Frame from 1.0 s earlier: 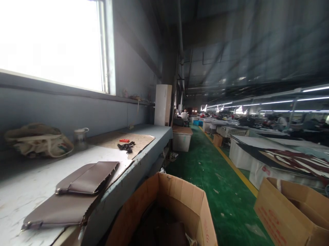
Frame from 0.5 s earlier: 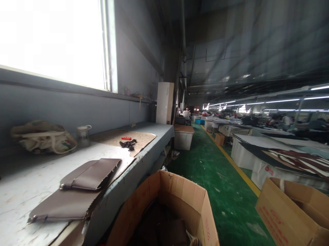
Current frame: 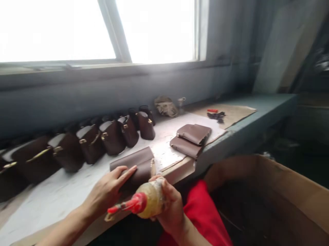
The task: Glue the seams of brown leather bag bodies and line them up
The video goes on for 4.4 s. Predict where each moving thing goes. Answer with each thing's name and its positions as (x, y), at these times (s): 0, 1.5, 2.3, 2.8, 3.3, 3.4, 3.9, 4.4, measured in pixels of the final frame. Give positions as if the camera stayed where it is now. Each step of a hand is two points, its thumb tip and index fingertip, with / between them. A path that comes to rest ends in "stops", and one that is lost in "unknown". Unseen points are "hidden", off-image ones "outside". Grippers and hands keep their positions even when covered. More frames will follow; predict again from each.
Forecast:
brown leather bag body: hidden (103, 206) (104, 209) (103, 211) (101, 215) (101, 216) (101, 214) (106, 196)
glue bottle with red nozzle: (148, 200) (173, 199) (170, 197) (170, 199) (169, 196) (170, 197) (167, 195) (166, 184)
right hand: (161, 177)/(148, 185) (172, 194)/(179, 188) (171, 197)/(172, 187) (171, 199)/(170, 187) (172, 199)/(171, 187) (172, 199)/(172, 186) (169, 195)/(168, 184) (166, 183)/(165, 173)

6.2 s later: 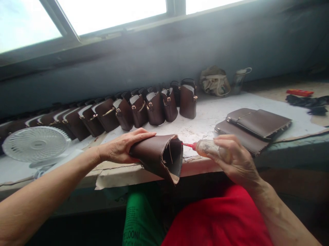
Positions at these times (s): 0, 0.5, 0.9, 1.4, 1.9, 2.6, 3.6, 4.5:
brown leather bag body: (157, 156) (158, 157) (158, 156) (157, 156) (155, 165) (152, 177) stops
glue bottle with red nozzle: (211, 149) (208, 157) (208, 155) (207, 150) (211, 164) (212, 184) (213, 182) (215, 174)
left hand: (142, 158)/(157, 134) (142, 159)/(157, 135) (142, 158)/(157, 135) (142, 159)/(157, 134) (137, 174)/(150, 149) (131, 180)/(142, 169) (130, 186)/(139, 173) (133, 189)/(136, 171)
right hand: (209, 154)/(213, 146) (205, 158)/(208, 151) (205, 156)/(209, 149) (205, 154)/(208, 147) (210, 165)/(213, 155) (214, 185)/(215, 173) (215, 184)/(218, 174) (215, 180)/(221, 170)

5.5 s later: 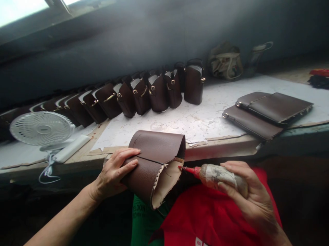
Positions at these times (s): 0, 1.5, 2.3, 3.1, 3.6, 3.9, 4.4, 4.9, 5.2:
brown leather bag body: (155, 166) (155, 167) (155, 170) (155, 174) (154, 176) stops
glue bottle with red nozzle: (220, 178) (222, 184) (225, 199) (222, 188) (222, 191) (222, 192) (222, 197) (225, 203) (233, 201)
left hand: (135, 171)/(139, 162) (135, 174)/(136, 163) (136, 179)/(137, 164) (134, 181)/(136, 172) (134, 182)/(137, 178) (134, 184)/(136, 181) (132, 184)/(136, 184) (131, 183)/(135, 183) (132, 185)/(137, 184)
right hand: (223, 182)/(226, 172) (224, 188)/(227, 176) (225, 196)/(226, 182) (223, 189)/(226, 178) (222, 191)/(225, 180) (223, 195)/(225, 183) (220, 190)/(222, 181) (224, 201)/(225, 188) (229, 202)/(233, 186)

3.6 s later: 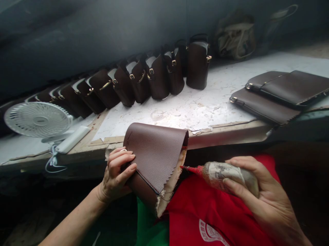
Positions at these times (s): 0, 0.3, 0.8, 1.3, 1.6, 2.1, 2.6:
glue bottle with red nozzle: (227, 178) (227, 179) (227, 184) (231, 190) (240, 188) (234, 197) (238, 218)
right hand: (228, 178)/(231, 167) (228, 182)/(231, 170) (225, 177)/(228, 168) (229, 187)/(231, 175) (235, 189)/(241, 174) (234, 203)/(237, 186) (234, 209)/(235, 190)

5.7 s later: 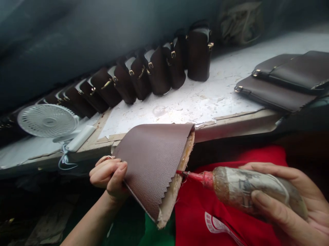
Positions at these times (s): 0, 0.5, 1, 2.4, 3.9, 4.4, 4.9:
brown leather bag body: (154, 169) (165, 154) (169, 150) (196, 146) (150, 122) (150, 126) (150, 122)
glue bottle with red nozzle: (252, 191) (227, 167) (277, 165) (307, 160) (216, 156) (207, 159) (195, 141)
left hand: (123, 165)/(126, 166) (149, 158)/(146, 148) (148, 158)/(152, 141) (178, 140)/(183, 139) (111, 105)/(126, 107) (115, 111)/(129, 113) (114, 107)/(125, 112)
right hand: (251, 190)/(255, 173) (228, 164)/(234, 154) (292, 167)/(280, 158) (319, 168)/(287, 148) (224, 148)/(208, 145) (217, 143)/(188, 134) (200, 135)/(188, 130)

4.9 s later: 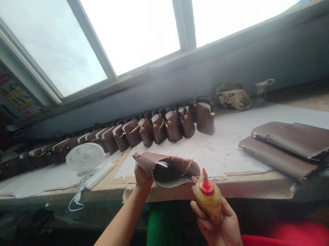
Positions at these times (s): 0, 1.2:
brown leather bag body: (167, 169) (177, 166)
left hand: (142, 154)/(148, 158) (162, 173)/(157, 154)

